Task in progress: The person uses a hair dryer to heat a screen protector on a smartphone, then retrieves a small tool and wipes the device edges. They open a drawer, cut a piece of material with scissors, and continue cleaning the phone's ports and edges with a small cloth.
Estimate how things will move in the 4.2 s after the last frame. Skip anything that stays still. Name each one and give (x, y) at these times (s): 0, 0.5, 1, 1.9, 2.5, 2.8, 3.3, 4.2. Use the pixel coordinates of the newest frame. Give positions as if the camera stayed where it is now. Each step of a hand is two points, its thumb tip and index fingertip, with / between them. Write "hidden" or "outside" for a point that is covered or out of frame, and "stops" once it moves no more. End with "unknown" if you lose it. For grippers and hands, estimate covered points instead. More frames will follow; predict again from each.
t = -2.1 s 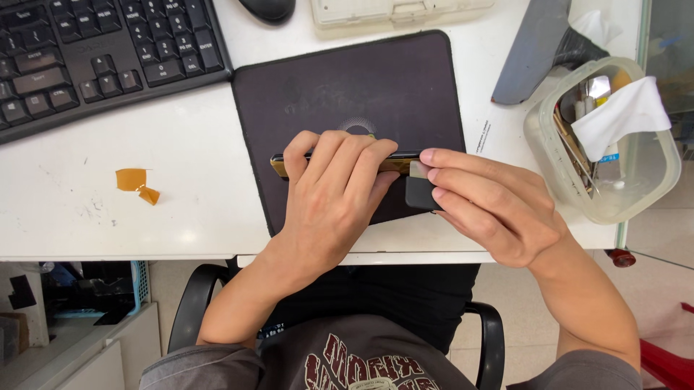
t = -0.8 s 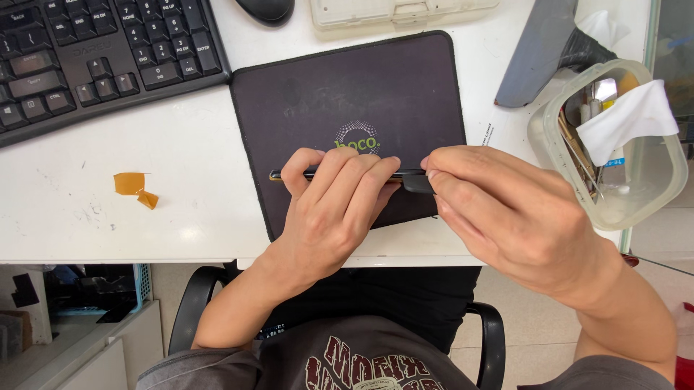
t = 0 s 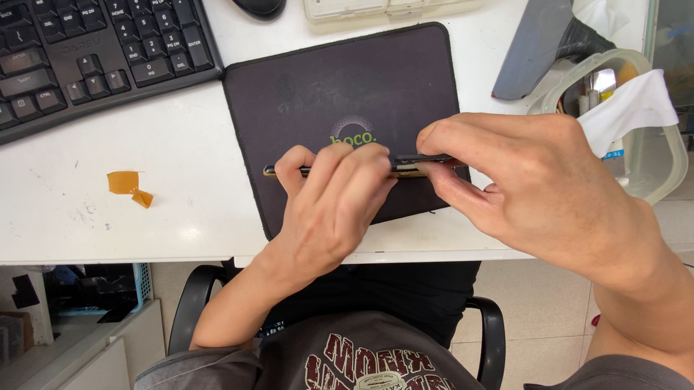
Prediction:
black VTECH metal pry card: (421, 161) (428, 162) (428, 158) (424, 154) (428, 155) (427, 153) (424, 149) (428, 147)
thin plastic film with white label: hidden hidden hidden hidden (513, 235) (502, 194) (431, 184) (431, 180)
left hand: (389, 181)/(390, 159) (389, 193)/(405, 167) (390, 196)/(404, 169) (388, 193)/(403, 167) (392, 191)/(409, 168) stops
right hand: (428, 175)/(430, 151) (429, 175)/(435, 154) (441, 176)/(439, 136) (474, 214)/(492, 179) (518, 240)/(530, 233) (449, 184)/(452, 175) (434, 181)/(434, 180) (439, 176)/(432, 175)

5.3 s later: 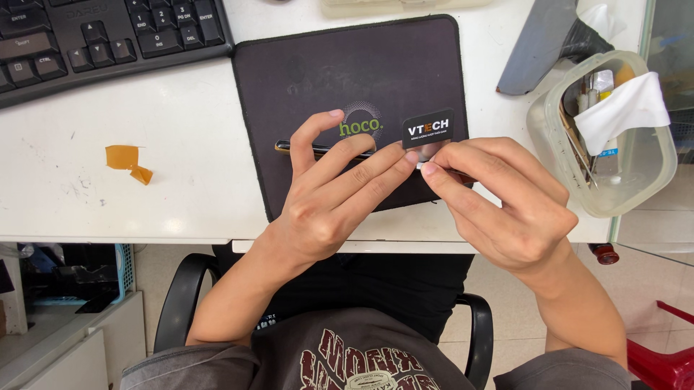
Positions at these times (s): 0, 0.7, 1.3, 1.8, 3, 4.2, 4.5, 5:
black smartphone with yellow tape: (369, 155) (371, 159) (368, 162) (370, 164) (328, 149) (338, 159) (346, 163) (347, 164)
black VTECH metal pry card: (428, 133) (421, 133) (393, 138) stops
thin plastic film with white label: (426, 167) (419, 165) hidden hidden (430, 153) (424, 199) stops
left hand: (397, 178)/(413, 154) (393, 174)/(405, 154) (396, 169)/(395, 151) (393, 173)/(387, 139) (342, 190)/(314, 139) (354, 174)/(344, 145) (359, 175)/(350, 147) (359, 173)/(353, 146)
right hand: (438, 165)/(430, 160) (425, 165)/(422, 157) (430, 175)/(409, 162) (448, 178)/(416, 170) (396, 203)/(411, 144) (400, 199)/(401, 205) (401, 202)/(408, 211) (400, 206)/(409, 215)

